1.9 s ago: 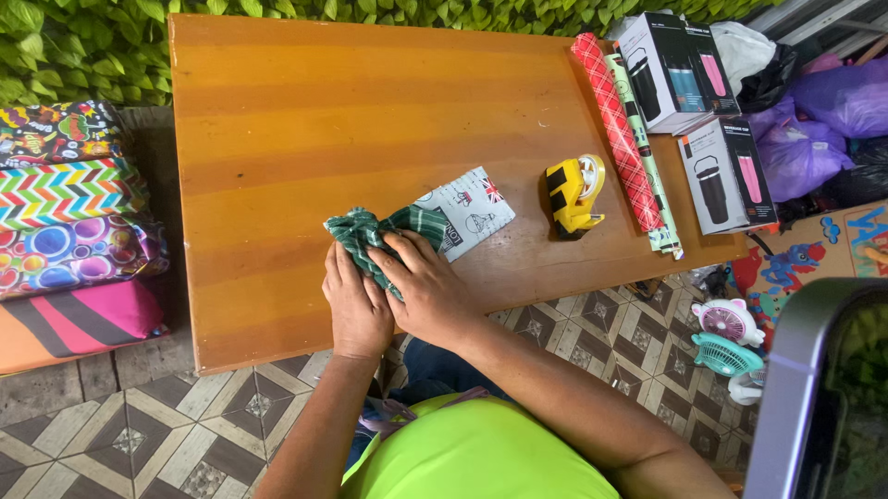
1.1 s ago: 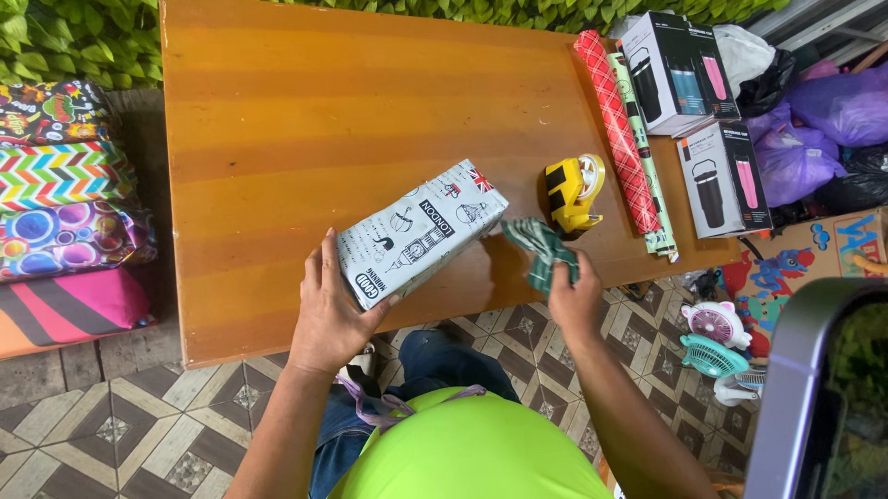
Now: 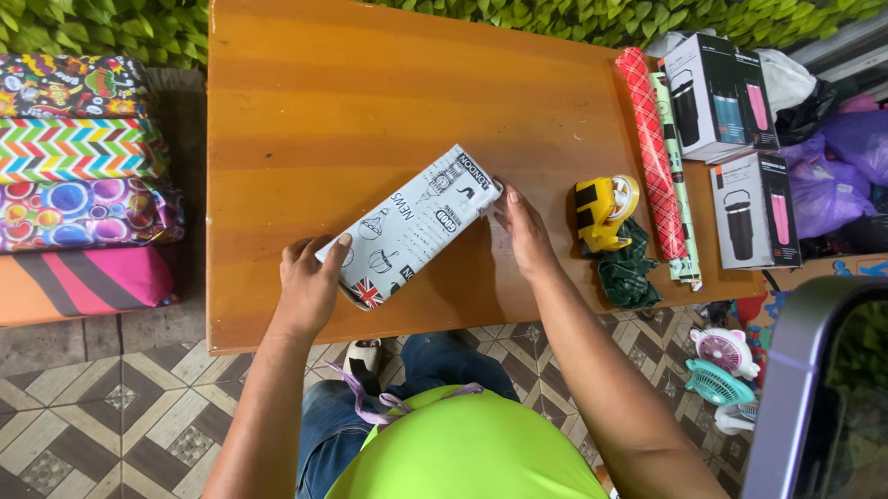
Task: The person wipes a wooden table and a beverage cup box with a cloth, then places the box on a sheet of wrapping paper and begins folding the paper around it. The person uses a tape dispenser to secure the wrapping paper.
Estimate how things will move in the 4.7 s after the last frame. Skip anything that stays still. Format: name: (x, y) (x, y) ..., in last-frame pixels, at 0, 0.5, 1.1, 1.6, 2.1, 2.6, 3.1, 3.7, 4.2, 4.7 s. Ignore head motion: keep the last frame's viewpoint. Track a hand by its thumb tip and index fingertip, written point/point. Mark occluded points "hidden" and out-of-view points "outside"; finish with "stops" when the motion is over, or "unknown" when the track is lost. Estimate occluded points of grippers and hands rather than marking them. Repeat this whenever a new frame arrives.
box wrapped in London-print paper: (412, 227) (401, 258) (374, 319) (274, 434) outside outside outside outside (35, 139) (55, 115)
left hand: (349, 241)/(329, 234) (284, 279)/(296, 255) (306, 335)/(283, 316) (206, 466)/(176, 449) outside outside outside outside (2, 225)/outside (16, 203)/outside
right hand: (515, 195)/(498, 179) (509, 234)/(497, 210) (466, 281)/(447, 261) (387, 346)/(364, 322) (245, 385)/(235, 353) (85, 362)/(81, 334) (100, 241)/(98, 224) (179, 194)/(191, 161) (168, 145)/(191, 123) (167, 114)/(187, 96)

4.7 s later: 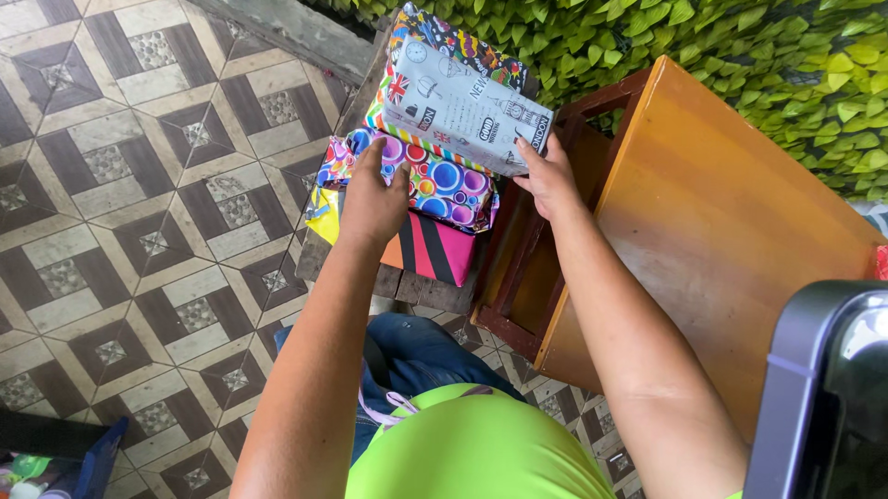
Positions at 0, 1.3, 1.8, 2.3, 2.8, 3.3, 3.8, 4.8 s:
left hand: (404, 169)/(381, 141) (438, 241)/(413, 190) (443, 289)/(421, 231) (419, 312)/(403, 255) (392, 331)/(395, 269) (447, 349)/(456, 293) (550, 394)/(561, 336) (608, 374)/(614, 323)
right hand: (520, 140)/(529, 126) (511, 239)/(546, 196) (521, 279)/(556, 238) (501, 321)/(550, 281) (477, 354)/(523, 329) (513, 387)/(561, 366) (592, 419)/(640, 400) (644, 403)/(680, 384)

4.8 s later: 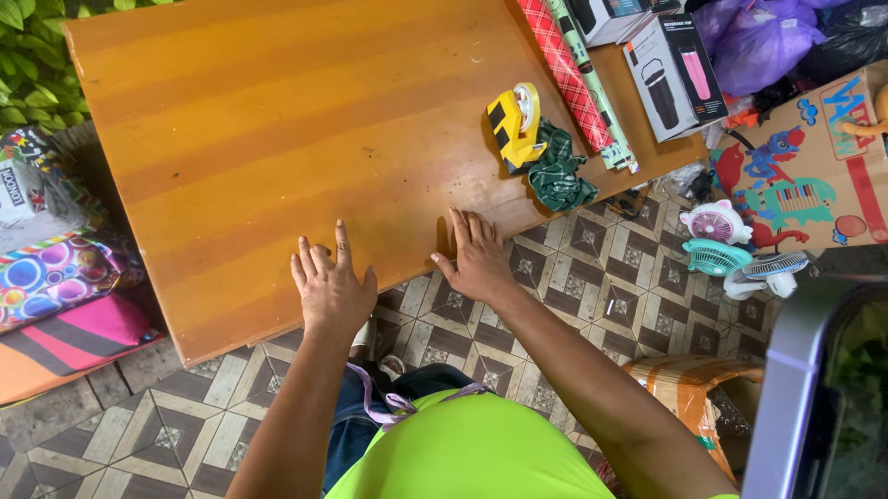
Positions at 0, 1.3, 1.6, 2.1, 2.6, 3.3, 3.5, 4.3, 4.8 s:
beverage cup box with pink tumbler picture: (674, 76) (674, 76) (674, 76) (674, 76) (674, 76) (674, 76) (671, 74) (682, 87) outside
left hand: (371, 271)/(335, 229) (340, 232)/(298, 196) (341, 233)/(299, 196) (338, 234)/(293, 202) (356, 240)/(317, 207) stops
right hand: (436, 256)/(457, 208) (436, 194)/(450, 150) (436, 198)/(450, 153) (443, 197)/(456, 155) (451, 205)/(461, 163) (677, 102)/(729, 76) (672, 120)/(717, 104) (674, 132)/(730, 114) (668, 85)/(723, 58)

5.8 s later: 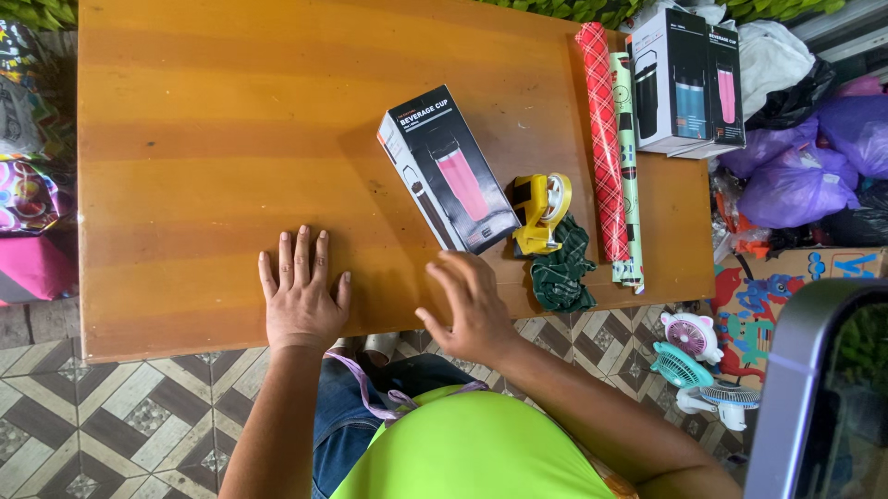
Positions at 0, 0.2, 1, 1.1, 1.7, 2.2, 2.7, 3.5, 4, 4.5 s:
green plaid cloth: (562, 270) (562, 270) (562, 270) (562, 270) (562, 270) (562, 270) (577, 249) (577, 241) (577, 277) (371, 227)
beverage cup box with pink tumbler picture: (448, 172) (448, 172) (448, 172) (448, 172) (448, 172) (448, 172) (448, 172) (434, 157) (224, 221) (119, 281)
left hand: (344, 275)/(319, 233) (343, 275)/(318, 233) (345, 274)/(331, 226) (345, 274)/(337, 227) (348, 277)/(342, 231) (384, 269)/(370, 223) (389, 270)/(375, 226) (422, 190)/(442, 112) (266, 262)/(161, 214) (161, 343)/(13, 323)
right hand: (421, 309)/(438, 259) (408, 302)/(413, 271) (391, 286)/(401, 244) (391, 284)/(403, 242) (402, 274)/(426, 234) (468, 266)/(487, 243) (517, 251)/(562, 233) (563, 270)/(584, 245) (575, 299)/(586, 287) (369, 280)/(361, 235)

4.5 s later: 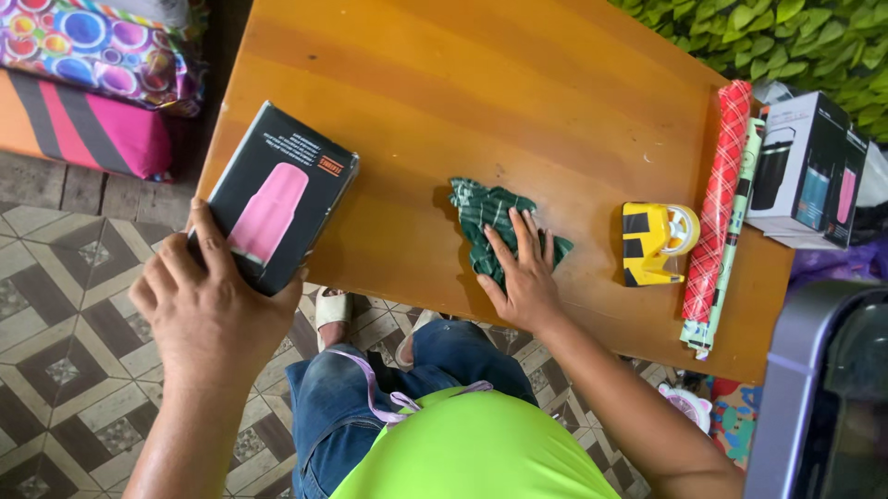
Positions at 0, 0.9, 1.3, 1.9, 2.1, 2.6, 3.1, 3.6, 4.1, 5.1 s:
green plaid cloth: (497, 225) (304, 48) outside (615, 60) (503, 116) (588, 215) (562, 236) (651, 179) (699, 110) (596, 259)
beverage cup box with pink tumbler picture: (273, 198) (298, 251) (313, 256) (320, 254) (324, 246) (365, 253) (398, 253) (427, 244) (449, 236) (433, 246)
left hand: (297, 273)/(189, 208) (288, 308)/(184, 267) (306, 310)/(209, 257) (315, 304)/(225, 248) (315, 300)/(227, 239) (346, 309)/(291, 230) (385, 312)/(338, 228) (425, 295)/(381, 217) (451, 286)/(414, 204) (426, 294)/(396, 213)
right hand: (481, 276)/(490, 229) (307, 103)/(295, 57) (302, 34)/outside (583, 71)/(610, 65) (491, 165)/(507, 133) (564, 249)/(587, 224) (547, 278)/(567, 248) (621, 213)/(651, 199) (669, 129)/(699, 123) (579, 295)/(605, 270)

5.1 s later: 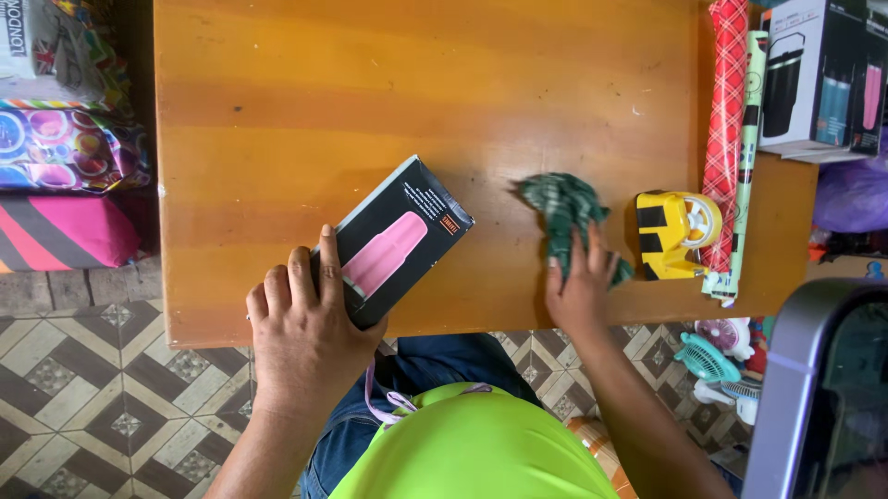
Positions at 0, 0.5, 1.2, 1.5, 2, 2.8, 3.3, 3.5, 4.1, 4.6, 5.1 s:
green plaid cloth: (569, 215) (490, 190) (370, 103) (273, 270) (575, 200) (552, 155) (451, 175) (601, 154) (580, 220) (435, 206) (529, 179)
beverage cup box with pink tumbler picture: (387, 245) (364, 285) (345, 270) (369, 252) (413, 221) (454, 205) (447, 220) (459, 227) (464, 232) (464, 221) (459, 225)
left hand: (381, 310)/(322, 233) (369, 348)/(311, 252) (293, 317)/(244, 284) (304, 307)/(277, 270) (355, 269)/(299, 215) (402, 286)/(339, 209) (417, 299)/(348, 220) (420, 296)/(356, 233) (399, 293)/(328, 194) (398, 273)/(365, 197) (410, 278)/(361, 197)
right hand: (556, 258)/(579, 226) (474, 246)/(494, 206) (405, 167)/(395, 135) (321, 309)/(286, 262) (584, 200)/(584, 183) (542, 179)/(556, 145) (478, 209)/(474, 182) (622, 159)/(605, 153) (635, 199)/(612, 189) (433, 232)/(440, 208) (530, 223)/(549, 170)

